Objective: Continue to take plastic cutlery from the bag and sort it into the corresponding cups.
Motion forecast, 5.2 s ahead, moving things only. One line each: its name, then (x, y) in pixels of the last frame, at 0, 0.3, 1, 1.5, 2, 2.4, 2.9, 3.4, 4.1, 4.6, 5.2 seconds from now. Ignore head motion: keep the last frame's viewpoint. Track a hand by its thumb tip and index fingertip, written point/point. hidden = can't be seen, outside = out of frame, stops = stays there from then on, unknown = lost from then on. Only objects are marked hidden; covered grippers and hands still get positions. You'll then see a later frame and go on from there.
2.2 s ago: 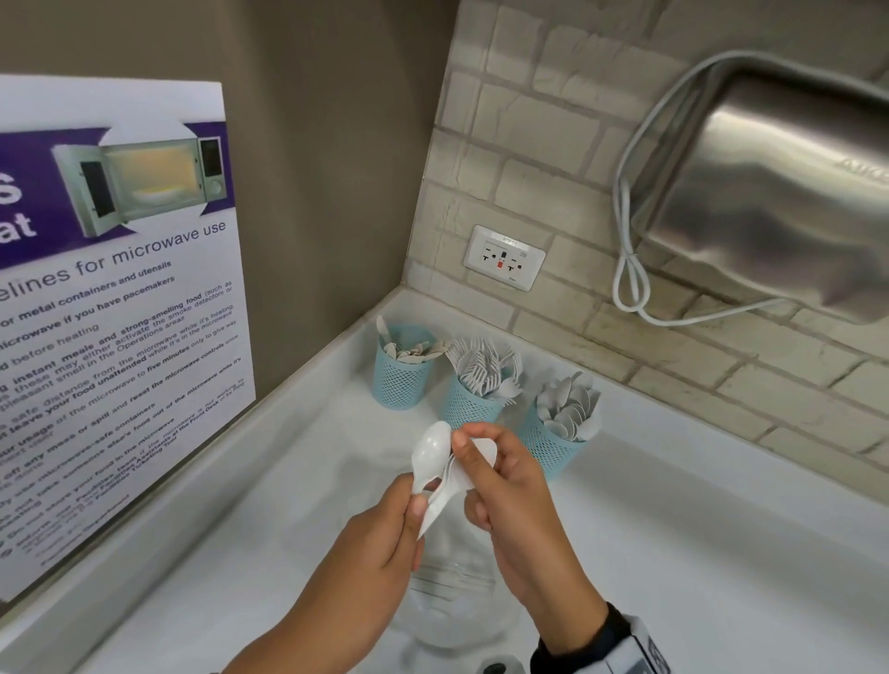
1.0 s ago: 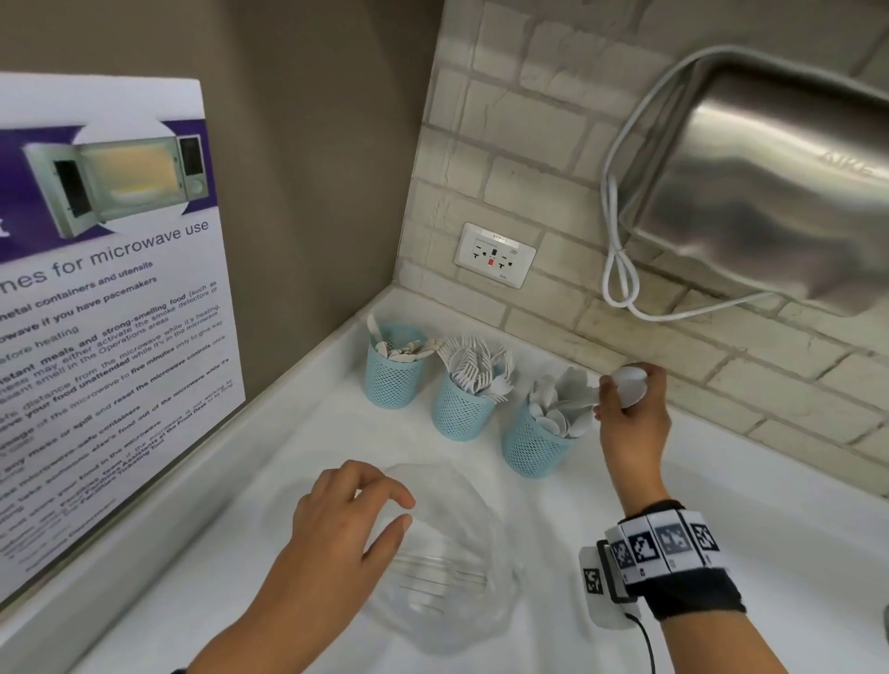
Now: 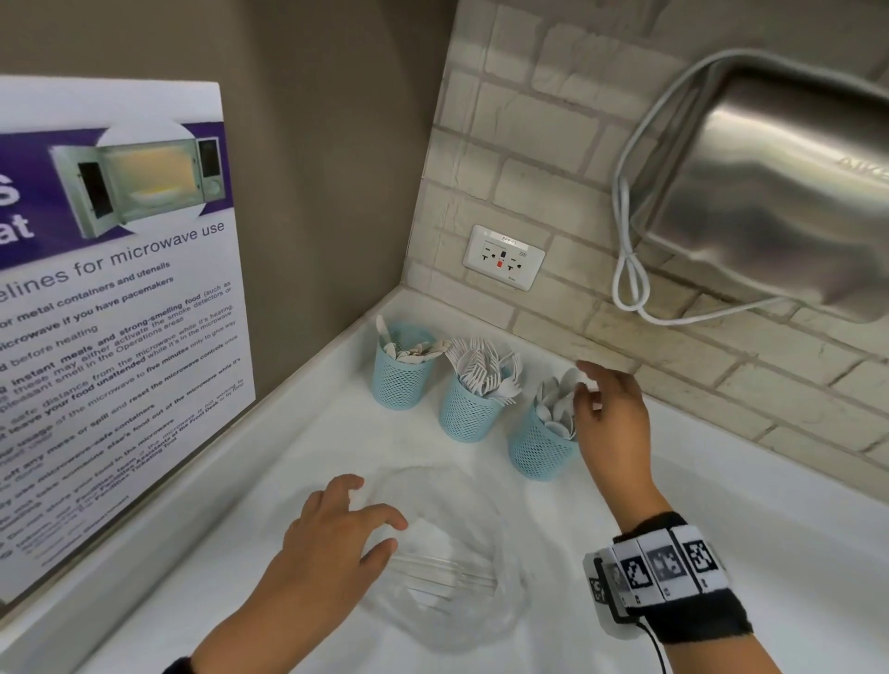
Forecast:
small bunch of white plastic knives: hidden hidden (400, 561) (456, 485) (464, 461) (479, 444) (455, 464) (401, 489) (465, 413) (432, 343) hidden
clear plastic bag: (444, 559) (436, 567) (436, 563) (434, 573) (425, 576) stops
left hand: (403, 531)/(418, 512) (377, 520)/(403, 468) (369, 519)/(401, 454) (383, 511)/(393, 453) (434, 507)/(443, 516) (397, 482)/(410, 516) (398, 482)/(414, 502) (401, 472)/(401, 484) (387, 480)/(392, 466) (369, 482)/(368, 438) (403, 549)/(415, 517)
right hand: (585, 388)/(579, 364) (430, 497)/(411, 495) (423, 555)/(413, 549) (441, 501)/(437, 500) (467, 448)/(452, 435) (522, 421)/(511, 406) (468, 452)/(501, 409) (399, 514)/(398, 489) (512, 380)/(505, 392) (466, 322)/(462, 323) (464, 398)/(448, 394)

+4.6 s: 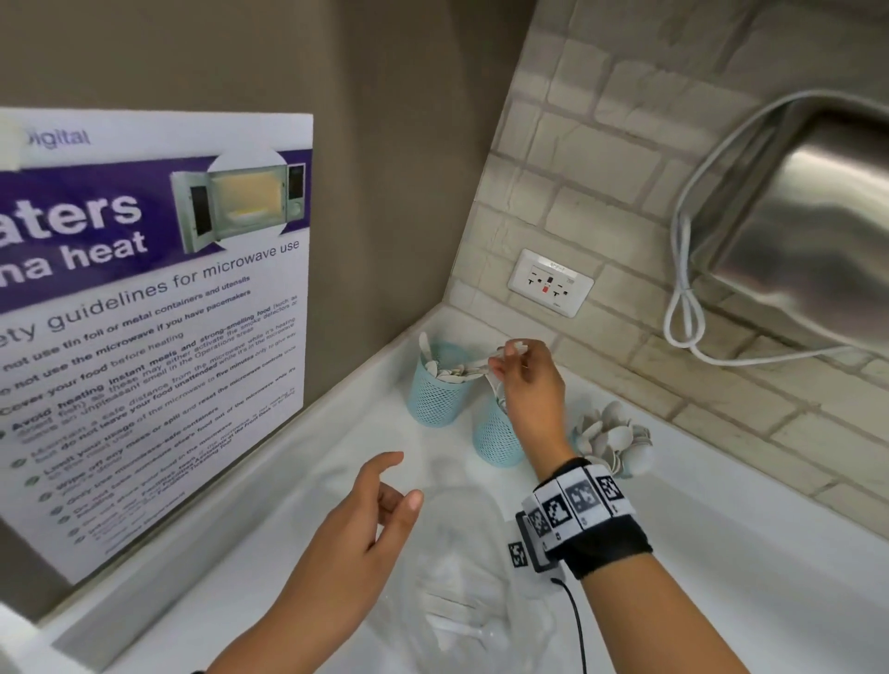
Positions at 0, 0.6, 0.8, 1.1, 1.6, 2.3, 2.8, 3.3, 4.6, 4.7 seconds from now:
small bunch of white plastic knives: (456, 600) (456, 600) (456, 600) (434, 617) (452, 560) (464, 563) (462, 577) (568, 493) (477, 500) (473, 503)
white plastic spoon: (469, 631) (469, 631) (469, 631) (464, 607) (456, 574) (467, 574) (469, 589) (551, 553) (445, 491) (443, 497)
clear plastic bag: (458, 586) (458, 586) (451, 611) (448, 614) (459, 609) (454, 612) (451, 615) (460, 654) stops
left hand: (415, 504)/(413, 458) (438, 574)/(453, 543) (402, 559)/(430, 503) (386, 571)/(433, 508) (388, 572)/(436, 507) (380, 606)/(433, 518) (366, 597)/(424, 508) (465, 609)/(441, 549) (473, 490)/(489, 469) (458, 472)/(485, 474)
right hand: (513, 347)/(508, 348) (510, 426)/(494, 421) (448, 573)/(429, 557) (446, 621)/(445, 589) (469, 577)/(458, 570) (465, 565)/(459, 532) (459, 614)/(456, 621) (561, 472)/(523, 455) (495, 508)/(477, 478) (493, 520)/(477, 490)

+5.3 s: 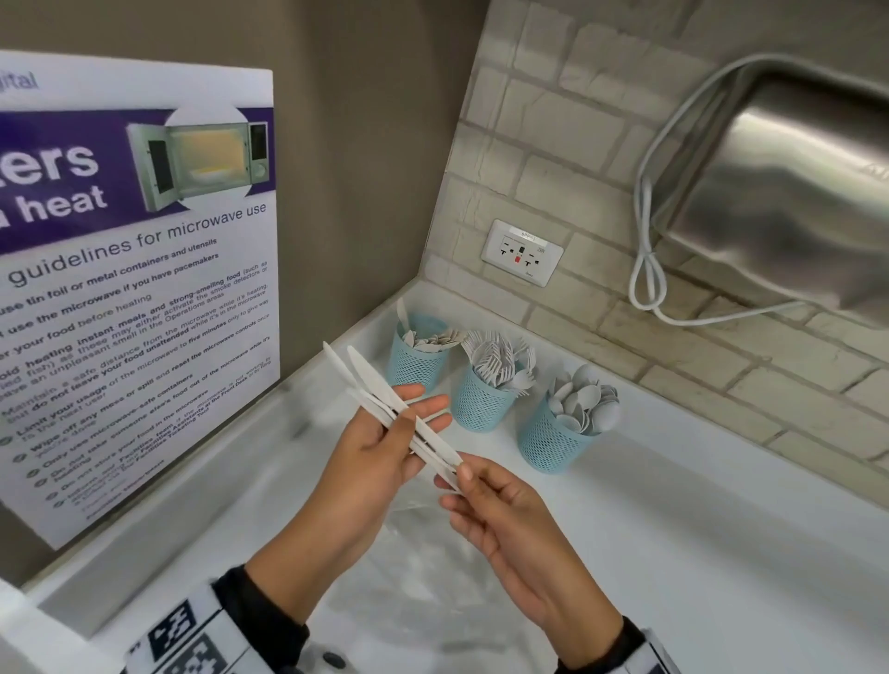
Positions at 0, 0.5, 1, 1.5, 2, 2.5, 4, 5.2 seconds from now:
small bunch of white plastic knives: (400, 418) (406, 435) (438, 435) (437, 451) (420, 445) (427, 453) (475, 463) (424, 420)
white plastic spoon: (410, 435) (403, 421) (452, 407) (496, 406) (647, 377) (587, 400) hidden hidden
left hand: (409, 409)/(425, 388) (412, 411)/(425, 414) (456, 436)/(463, 456) (454, 456)/(473, 418) (435, 437)/(449, 447) (434, 449)/(458, 437) (448, 432)/(464, 438) (430, 426)/(457, 415)
right hand: (462, 470)/(442, 458) (464, 460)/(459, 438) (449, 394)/(453, 387) (534, 375)/(531, 381) (666, 370)/(669, 379) (580, 410)/(575, 399) (480, 411)/(463, 415) (431, 428)/(428, 372)

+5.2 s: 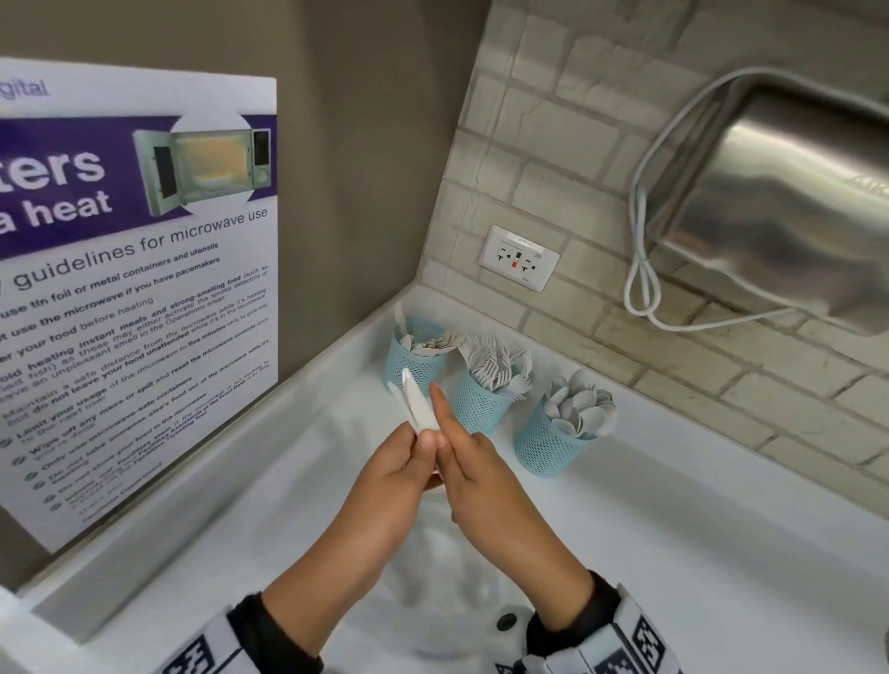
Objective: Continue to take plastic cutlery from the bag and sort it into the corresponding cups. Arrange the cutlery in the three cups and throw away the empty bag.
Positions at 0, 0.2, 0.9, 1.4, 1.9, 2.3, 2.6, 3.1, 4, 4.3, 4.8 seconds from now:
small bunch of white plastic knives: (422, 424) (414, 459) (482, 389) (451, 324) (433, 342) hidden hidden hidden hidden hidden hidden
large bunch of white plastic knives: (426, 341) (426, 341) (426, 341) (426, 341) (426, 341) (426, 341) (426, 341) (421, 339) (415, 315) (409, 316) (414, 326)
left hand: (428, 430)/(454, 419) (410, 422)/(436, 431) (436, 440)/(434, 456) (388, 432)/(398, 437) (375, 431)/(385, 432) (414, 407)/(390, 367) (418, 388)/(388, 336) (410, 336)/(392, 328) (433, 372)/(404, 337) (428, 371)/(398, 338) (430, 373)/(412, 342)
right hand: (429, 432)/(426, 376) (414, 455)/(406, 384) (529, 333)/(508, 343) (481, 295)/(469, 298) (465, 329)/(460, 309) (413, 397)/(431, 385) (408, 365)/(438, 342) (394, 346)/(451, 337) (413, 316)/(430, 311) (406, 317)/(419, 308) (432, 334)/(433, 314)

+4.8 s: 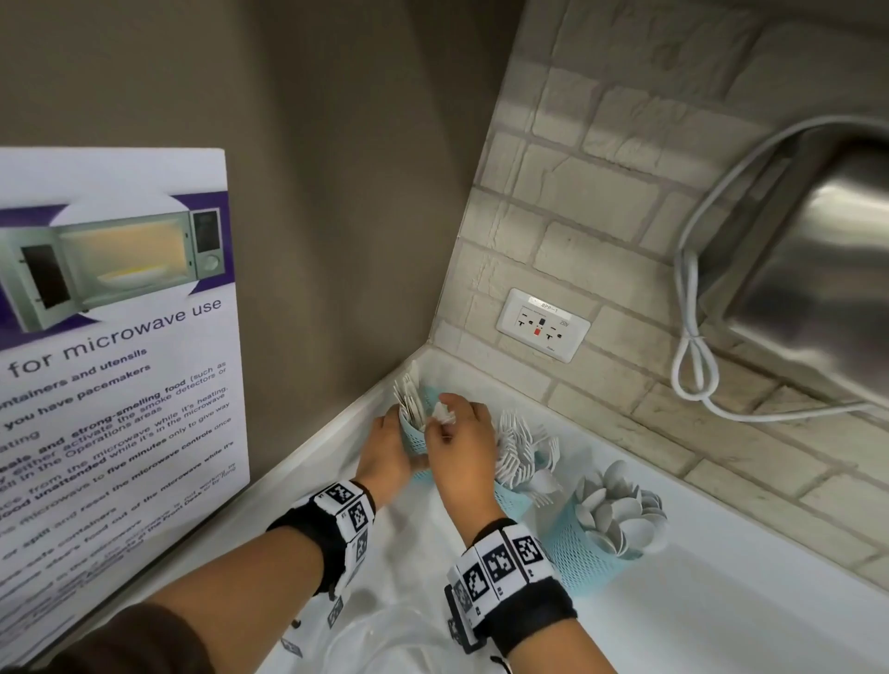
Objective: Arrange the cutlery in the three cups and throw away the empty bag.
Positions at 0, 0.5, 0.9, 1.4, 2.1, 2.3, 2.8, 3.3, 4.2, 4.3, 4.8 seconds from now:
bunch of white plastic forks: (524, 453) (524, 453) (516, 451) (514, 452) (511, 449) (511, 450) (514, 451) (504, 438) (498, 450) (499, 452) (500, 440)
left hand: (437, 459)/(419, 418) (443, 497)/(422, 465) (528, 510)/(489, 428) (534, 500)/(500, 432) (536, 501)/(498, 431) (537, 501)/(497, 434) (539, 500)/(499, 434) (528, 506)/(495, 432) (531, 510)/(498, 439) (532, 510)/(499, 442) (515, 506)/(498, 443)
right hand: (439, 417)/(442, 391) (586, 435)/(602, 407) (523, 498)/(536, 501) (559, 475)/(524, 458) (544, 462)/(540, 433) (545, 474)/(565, 446) (562, 433)/(569, 439) (483, 432)/(531, 389) (494, 421)/(505, 389) (509, 415)/(516, 389) (484, 448)/(516, 404)

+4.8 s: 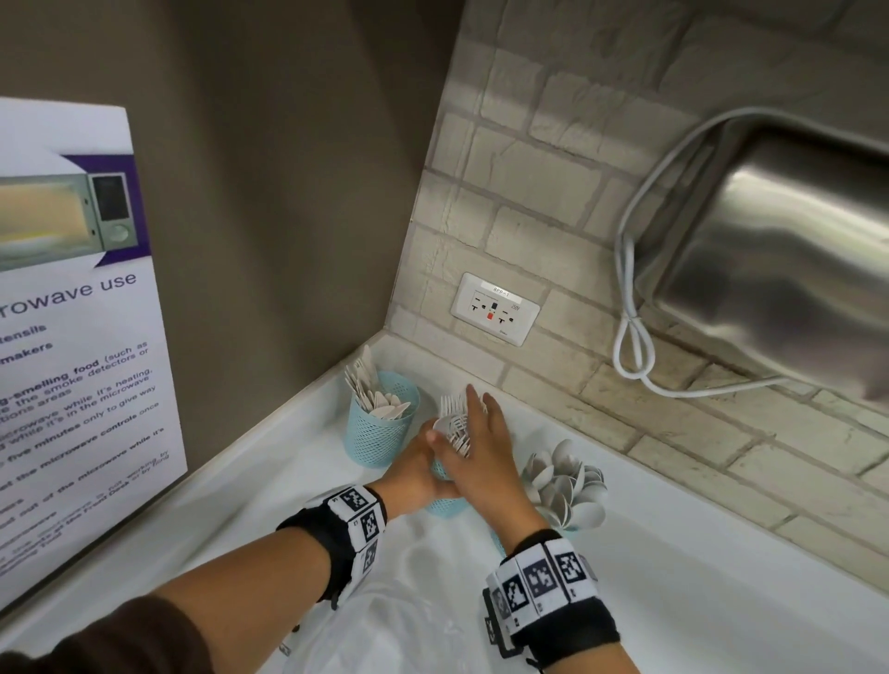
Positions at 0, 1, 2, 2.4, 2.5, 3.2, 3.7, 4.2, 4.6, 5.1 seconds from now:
bunch of white plastic forks: (453, 422) (474, 425) stops
large bunch of white plastic spoons: (565, 485) hidden (559, 481) (559, 486) (560, 485) (552, 473) (553, 474) (553, 472) (546, 473) (561, 481)
left hand: (467, 485)/(452, 426) (469, 481)/(441, 429) (566, 536)/(535, 453) (563, 536)/(535, 460) (560, 536)/(533, 459) (556, 537)/(528, 458) (559, 540)/(532, 462) (558, 535)/(530, 457) (566, 540)/(530, 465) (530, 538)/(516, 493)
right hand: (435, 430)/(468, 387) (542, 401)/(555, 375) (571, 477)/(582, 444) (553, 514)/(560, 506) (572, 508)/(561, 501) (547, 503)/(536, 503) (521, 486)/(560, 432) (550, 459)/(563, 425) (556, 461)/(560, 434) (617, 499)/(628, 462)

